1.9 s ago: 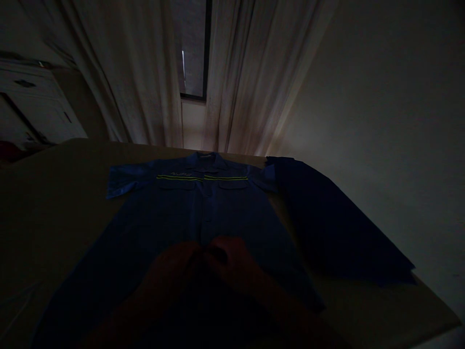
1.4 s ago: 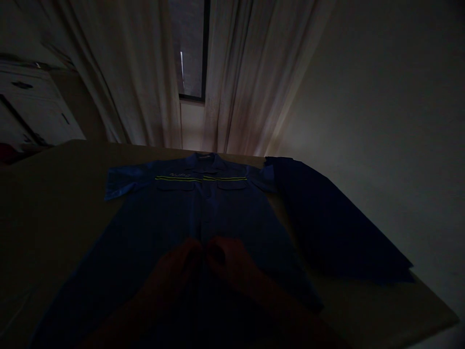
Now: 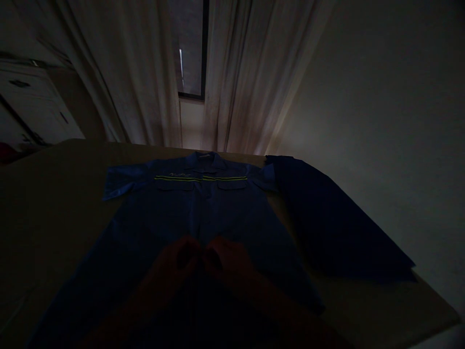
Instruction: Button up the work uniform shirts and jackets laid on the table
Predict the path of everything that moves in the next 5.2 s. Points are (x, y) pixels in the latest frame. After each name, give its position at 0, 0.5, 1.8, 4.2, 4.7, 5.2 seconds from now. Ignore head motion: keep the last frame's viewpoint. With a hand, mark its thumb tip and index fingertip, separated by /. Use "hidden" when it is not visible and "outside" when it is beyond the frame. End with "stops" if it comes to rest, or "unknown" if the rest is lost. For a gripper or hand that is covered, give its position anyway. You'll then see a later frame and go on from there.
blue short-sleeved work shirt with reflective stripes: (196, 238) (197, 238) (198, 240) (199, 234) (191, 244) (193, 262)
left hand: (198, 255)/(200, 255) (200, 260)/(203, 263) (200, 260)/(209, 258) (132, 184)/(140, 189) (114, 185)/(115, 185) (95, 188)/(81, 195)
right hand: (204, 259)/(205, 256) (208, 248)/(209, 255) (209, 262)/(209, 256) (273, 197)/(269, 195) (206, 208)/(201, 193) (182, 229)/(181, 210)

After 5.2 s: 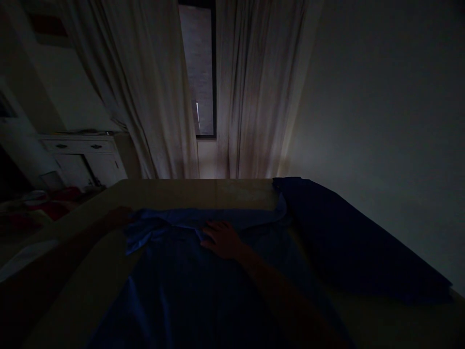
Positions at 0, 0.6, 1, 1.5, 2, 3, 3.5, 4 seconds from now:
blue short-sleeved work shirt with reflective stripes: (211, 276) (216, 273) (212, 273) (217, 269) (222, 268) (224, 266) (219, 263) (213, 267)
left hand: (142, 212)/(133, 217) (184, 208)/(187, 204) (171, 234)/(170, 231) (194, 224)/(188, 223) (199, 252)/(204, 246) (262, 238)/(260, 223) (267, 243)/(264, 226) (267, 242)/(261, 225)
right hand: (201, 244)/(200, 229) (205, 242)/(202, 228) (204, 236)/(201, 229) (230, 204)/(229, 199) (281, 203)/(290, 199) (297, 212)/(285, 195) (288, 190)/(285, 189) (280, 218)/(269, 208)

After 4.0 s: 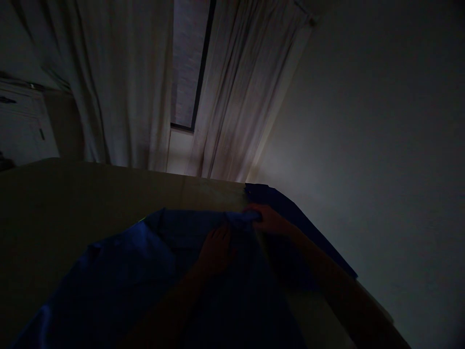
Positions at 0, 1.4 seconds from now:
blue short-sleeved work shirt with reflective stripes: (178, 276) (187, 272)
left hand: (237, 246)/(233, 229) (160, 197)/(146, 195)
right hand: (254, 224)/(245, 213) (234, 206)/(234, 199)

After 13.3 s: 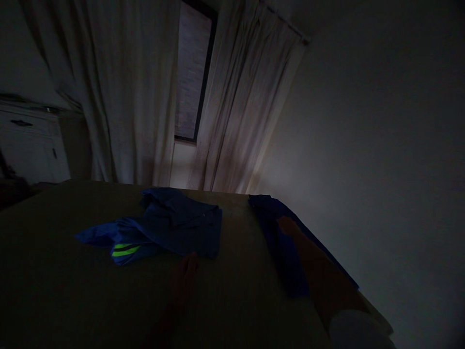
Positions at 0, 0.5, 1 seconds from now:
navy work garment with neon stripes: hidden (225, 178) (201, 229)
left hand: (196, 252)/(196, 267) (191, 253)/(193, 260) (187, 258)/(189, 264)

